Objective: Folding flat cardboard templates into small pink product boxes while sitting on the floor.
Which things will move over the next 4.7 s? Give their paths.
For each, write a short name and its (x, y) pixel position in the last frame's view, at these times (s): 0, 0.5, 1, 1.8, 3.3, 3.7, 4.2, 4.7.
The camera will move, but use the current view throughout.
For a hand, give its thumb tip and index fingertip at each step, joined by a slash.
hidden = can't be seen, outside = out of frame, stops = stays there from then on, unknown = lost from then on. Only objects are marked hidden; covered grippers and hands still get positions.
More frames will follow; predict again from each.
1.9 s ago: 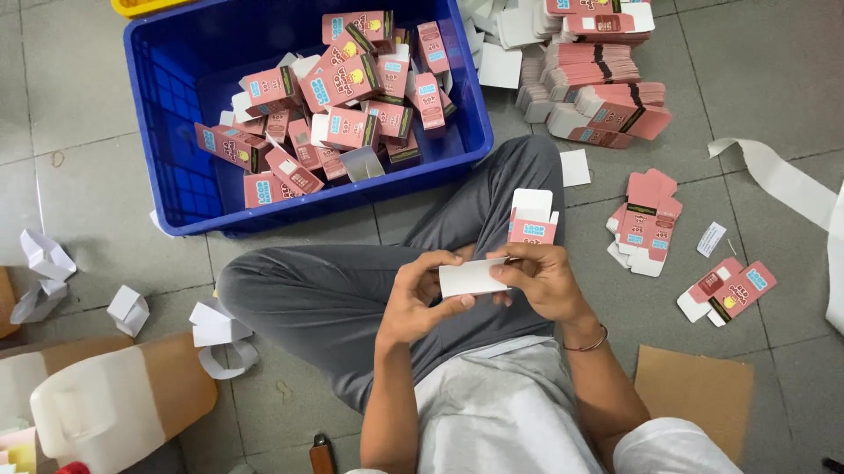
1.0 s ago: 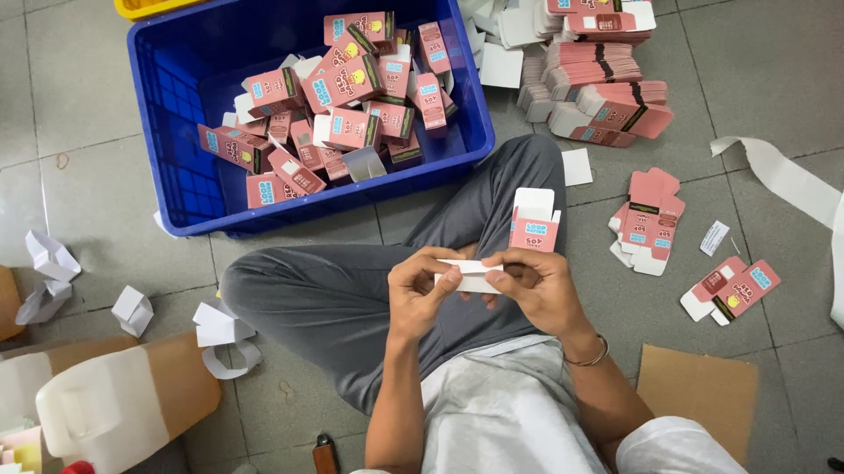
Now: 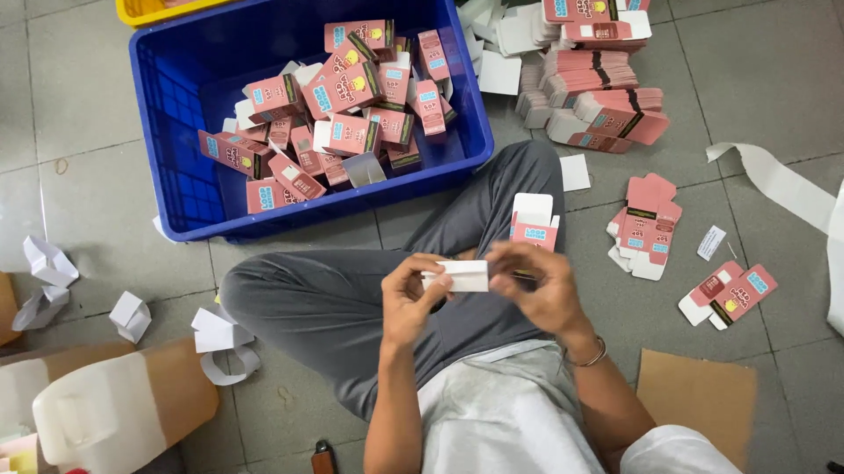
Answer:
white card insert: (456, 276) (454, 269) (465, 260) (482, 268) (485, 259) (484, 257) hidden hidden
pink product box: (534, 226) (523, 241) (499, 238) (485, 259) (487, 251) (481, 251) (382, 118) (384, 103)
left hand: (447, 278)/(443, 272) (454, 293)/(439, 254) (471, 289)/(444, 234) (473, 287)/(473, 253) (486, 308)/(482, 293) (465, 293)/(446, 249) (399, 180)/(371, 164) (482, 255)/(472, 240)
right hand: (488, 278)/(490, 251) (503, 257)/(539, 236) (480, 275)/(511, 233) (464, 293)/(497, 243) (458, 279)/(495, 243) (457, 292)/(483, 245) (526, 244)/(560, 215) (611, 236)/(671, 239)

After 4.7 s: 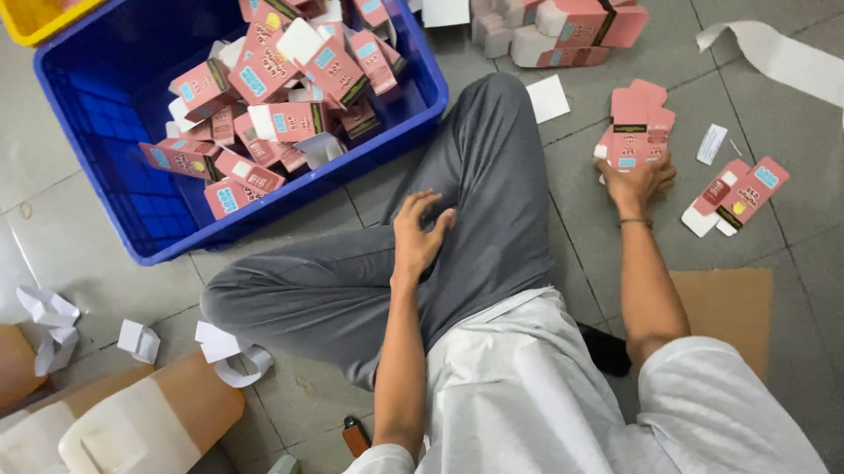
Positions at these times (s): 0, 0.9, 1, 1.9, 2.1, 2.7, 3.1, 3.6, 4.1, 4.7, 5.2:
pink product box template: (640, 129) (530, 161) (454, 212) (322, 329) (278, 364) (287, 353) (303, 370) outside outside outside (282, 453)
left hand: (455, 212)/(442, 197) (484, 229)/(460, 179) (489, 243)/(443, 160) (456, 298)/(419, 201) (461, 299)/(395, 191) (455, 290)/(392, 205) (456, 279)/(402, 221) (460, 298)/(401, 244) (453, 309)/(392, 254) (432, 309)/(376, 263) (384, 319)/(387, 246)
right hand: (597, 159)/(663, 150) (504, 209)/(550, 150) (461, 250)/(497, 167) (422, 318)/(418, 221) (440, 315)/(421, 194) (477, 280)/(449, 222) (487, 285)/(453, 222) (466, 319)/(425, 233) (458, 322)/(411, 223) (452, 299)/(429, 206) (460, 305)/(417, 255)

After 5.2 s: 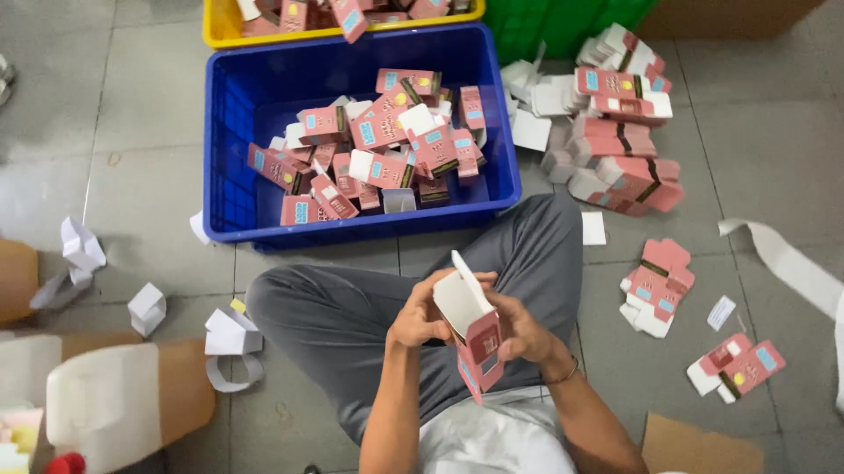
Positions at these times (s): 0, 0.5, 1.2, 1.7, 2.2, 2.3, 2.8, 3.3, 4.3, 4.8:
pink product box template: (471, 329) (459, 284) (465, 299) (460, 302) (459, 310) (462, 310) (460, 304) (456, 304) (476, 310) (476, 309)
left hand: (447, 338)/(467, 277) (457, 305)/(422, 250) (471, 319)/(451, 276) (460, 303)/(451, 279) (453, 289)/(429, 254) (452, 289)/(444, 269) (460, 279)/(454, 267) (449, 263)/(452, 257) (471, 287)/(469, 267) (454, 280)/(461, 263)
right hand: (499, 360)/(468, 305) (470, 311)/(498, 251) (479, 322)/(482, 264) (472, 323)/(473, 280) (472, 319)/(475, 268) (474, 318)/(479, 269) (472, 311)/(488, 262) (469, 317)/(478, 260) (479, 309)/(493, 275) (479, 308)/(486, 273)

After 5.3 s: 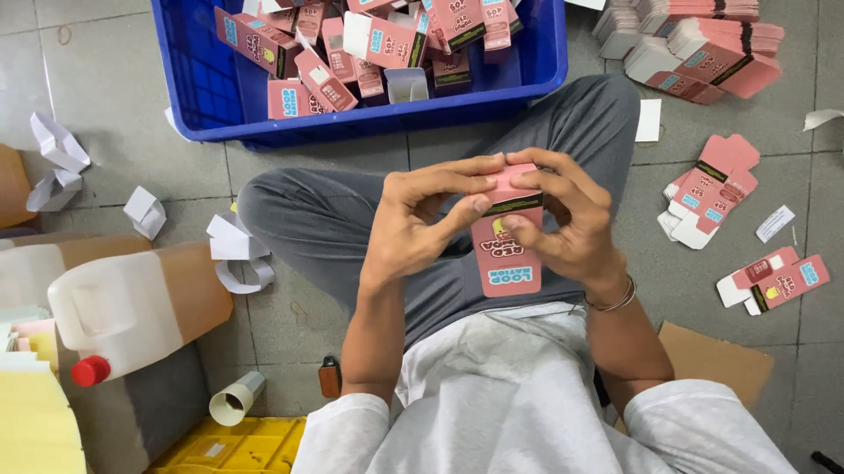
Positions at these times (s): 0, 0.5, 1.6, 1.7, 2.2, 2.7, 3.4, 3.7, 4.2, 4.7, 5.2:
pink product box template: (508, 230) (518, 234) (503, 235) (501, 228) (501, 238) (506, 243) (512, 223) (500, 239) (504, 244) (509, 247) (501, 249)
left hand: (492, 201)/(499, 180) (500, 215)/(507, 189) (492, 235)/(468, 166) (489, 222)/(468, 161) (493, 216)/(492, 166) (497, 221)/(501, 172) (494, 222)/(489, 174) (473, 235)/(472, 227) (494, 240)/(496, 235) (504, 239)/(506, 237) (488, 245)/(496, 226)
right hand: (505, 218)/(514, 179) (515, 216)/(523, 182) (516, 196)/(522, 173) (495, 209)/(509, 166) (490, 207)/(494, 178) (503, 211)/(504, 191) (481, 259)/(515, 163) (483, 275)/(489, 203) (467, 259)/(489, 211) (472, 248)/(489, 210) (469, 252)/(484, 214)

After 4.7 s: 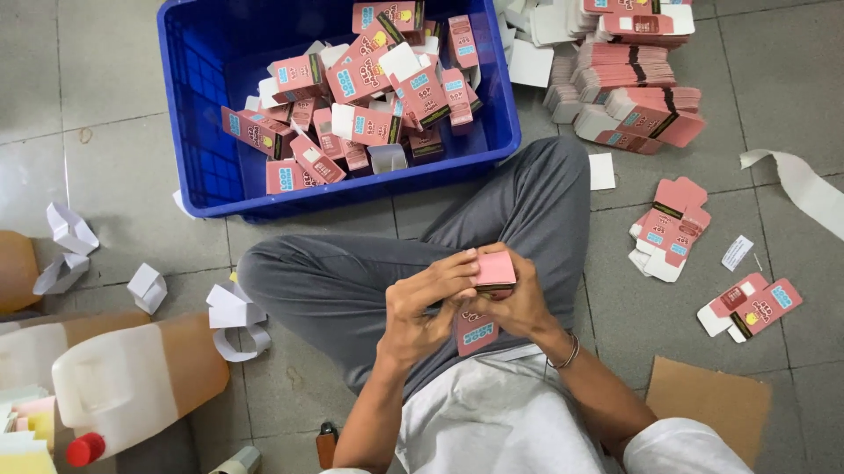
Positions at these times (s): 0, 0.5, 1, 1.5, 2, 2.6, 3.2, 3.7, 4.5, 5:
pink product box template: (485, 292) (481, 295) (469, 311) (483, 298) (506, 259) (493, 248) (548, 248) (547, 240) (559, 233) (559, 233)
white card insert: (601, 171) (601, 171) (601, 171) (601, 171) (601, 171) (601, 171) (596, 179) (606, 190) (551, 231) (527, 270)
left hand: (476, 282)/(478, 280) (463, 289)/(469, 273) (448, 311)/(440, 304) (447, 279)/(442, 279) (473, 267)/(471, 269) (507, 295)/(491, 248) (534, 268)/(526, 239) (525, 257)/(504, 227) (532, 226)/(534, 210) (517, 256)/(523, 233)
right hand: (456, 300)/(468, 264) (454, 303)/(464, 268) (452, 331)/(454, 290) (473, 308)/(468, 251) (495, 296)/(523, 219) (577, 226)/(564, 222) (591, 193)/(615, 185) (615, 204)/(627, 204) (565, 245)/(577, 220) (541, 259)/(543, 250)

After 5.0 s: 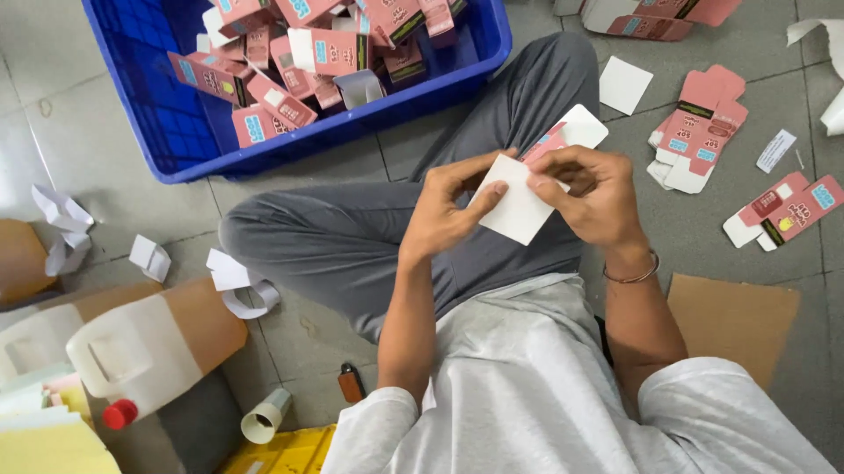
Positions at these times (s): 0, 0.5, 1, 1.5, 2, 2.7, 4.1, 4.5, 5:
pink product box template: (564, 140) (564, 140) (564, 140) (564, 140) (564, 140) (564, 140) (556, 154) (493, 144) (453, 168)
white card insert: (518, 199) (494, 211) (483, 211) (477, 214) (466, 195) (465, 185) (441, 198) (422, 172) (440, 183)
left hand: (504, 185)/(511, 156) (484, 202)/(491, 178) (470, 203)/(477, 178) (464, 197)/(473, 191) (454, 186)/(462, 179) (464, 235)/(460, 198) (446, 222)/(428, 170) (440, 206)/(419, 135) (470, 215)/(452, 151)
right hand: (535, 183)/(537, 172) (521, 199)/(517, 167) (510, 192)/(513, 179) (512, 186)/(511, 186) (506, 219)/(506, 189) (491, 211)/(498, 194) (535, 166)/(602, 134) (467, 194)/(528, 116) (452, 210)/(506, 132)

